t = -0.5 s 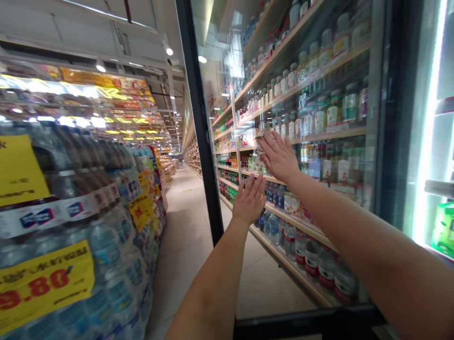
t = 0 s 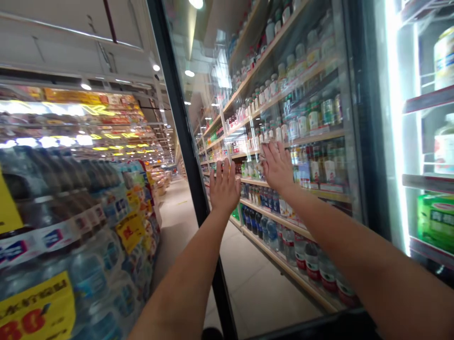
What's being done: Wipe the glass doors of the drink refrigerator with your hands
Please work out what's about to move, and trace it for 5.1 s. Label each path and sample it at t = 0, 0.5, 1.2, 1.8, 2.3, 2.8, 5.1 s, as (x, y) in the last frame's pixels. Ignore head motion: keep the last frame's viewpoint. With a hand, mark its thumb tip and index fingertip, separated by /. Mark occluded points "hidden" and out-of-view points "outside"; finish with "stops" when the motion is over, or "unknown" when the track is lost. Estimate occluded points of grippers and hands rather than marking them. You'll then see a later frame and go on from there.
crumpled whitish wiping cloth: (268, 151) (261, 143) (269, 150) (305, 152) (295, 176) (286, 218) (355, 219)
right hand: (264, 162)/(262, 146) (256, 156)/(254, 141) (268, 158)/(265, 142) (301, 156)/(305, 141) (293, 185)/(291, 170) (283, 233)/(276, 221) (351, 212)/(362, 204)

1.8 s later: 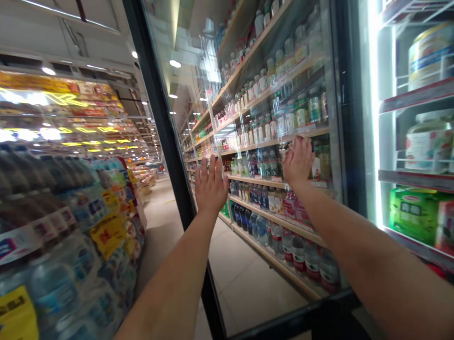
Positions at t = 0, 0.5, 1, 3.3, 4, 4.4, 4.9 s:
crumpled whitish wiping cloth: (292, 149) (283, 173) (274, 215) (337, 214) (286, 194) (268, 193) (260, 193)
left hand: (226, 177)/(220, 159) (228, 183)/(222, 165) (241, 223)/(241, 206) (243, 224)/(240, 208) stops
right hand: (288, 153)/(293, 138) (281, 182)/(279, 167) (271, 230)/(264, 218) (334, 207)/(343, 200) (281, 210)/(280, 193) (268, 209)/(263, 193) (261, 212)/(254, 196)

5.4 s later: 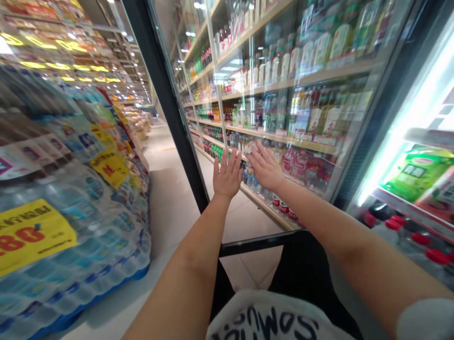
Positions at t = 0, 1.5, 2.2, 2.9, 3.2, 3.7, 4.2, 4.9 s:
crumpled whitish wiping cloth: (253, 153) (254, 142) (270, 130) (268, 138) (260, 156) (271, 132) (277, 132) (260, 148)
left hand: (241, 171)/(240, 154) (239, 171)/(239, 156) (239, 170)/(238, 155) (239, 170)/(238, 155) (239, 171)/(239, 155) (238, 171)/(238, 154) (235, 150)/(236, 131) (234, 150)/(234, 130)
right hand: (255, 165)/(245, 153) (256, 156)/(247, 142) (266, 150)/(263, 131) (267, 157)/(260, 142) (263, 166)/(251, 156) (270, 149)/(262, 133) (270, 149)/(265, 133) (264, 160)/(252, 150)

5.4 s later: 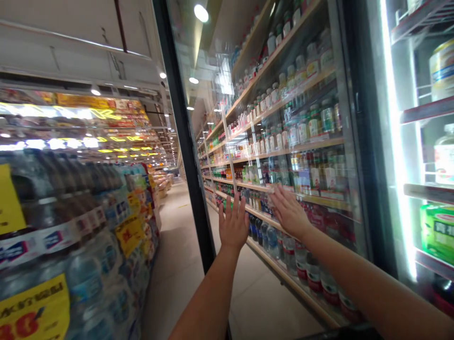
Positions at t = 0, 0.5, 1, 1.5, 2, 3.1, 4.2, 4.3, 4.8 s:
crumpled whitish wiping cloth: (275, 194) (284, 189) (284, 200) (278, 202) (287, 197) (284, 186) (282, 201) (283, 192) (260, 183)
right hand: (276, 209)/(268, 196) (281, 206)/(278, 190) (281, 215)/(278, 198) (278, 216)/(271, 200) (283, 210)/(281, 193) (280, 200)/(279, 184) (281, 213)/(277, 197) (280, 208)/(276, 191) (259, 198)/(254, 181)

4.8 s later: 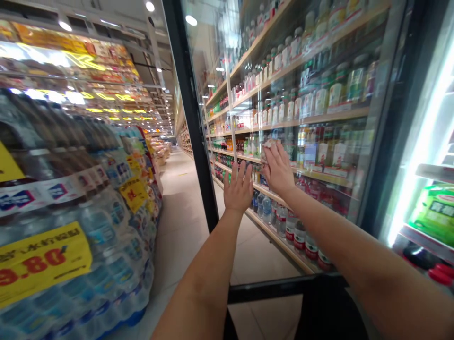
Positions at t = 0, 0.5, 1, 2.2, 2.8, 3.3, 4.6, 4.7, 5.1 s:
crumpled whitish wiping cloth: (269, 151) (256, 158) (247, 149) (252, 170) (233, 149) (223, 140) (261, 147) (254, 135) (249, 134)
left hand: (251, 182)/(251, 166) (272, 181)/(270, 161) (261, 169)/(272, 154) (249, 187)/(263, 175) (243, 176)/(251, 159) (240, 164)/(243, 143) (263, 168)/(272, 148) (261, 160)/(268, 139) (256, 158)/(260, 136)

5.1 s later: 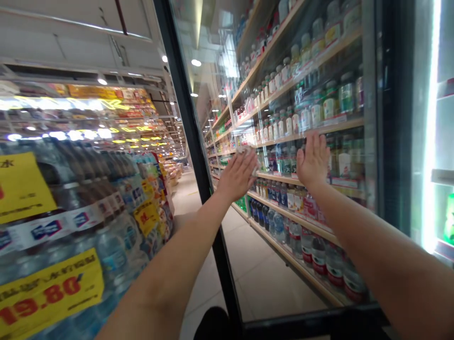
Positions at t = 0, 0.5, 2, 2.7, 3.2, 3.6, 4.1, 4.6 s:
crumpled whitish wiping cloth: (246, 155) (229, 142) (240, 159) (234, 150) (238, 156) (238, 148) (250, 164) (254, 174)
left hand: (256, 176)/(257, 155) (246, 163)/(242, 141) (247, 176)/(251, 159) (239, 169)/(244, 150) (239, 172)/(247, 156) (247, 169)/(252, 152) (248, 177)/(258, 162) (248, 186)/(262, 173)

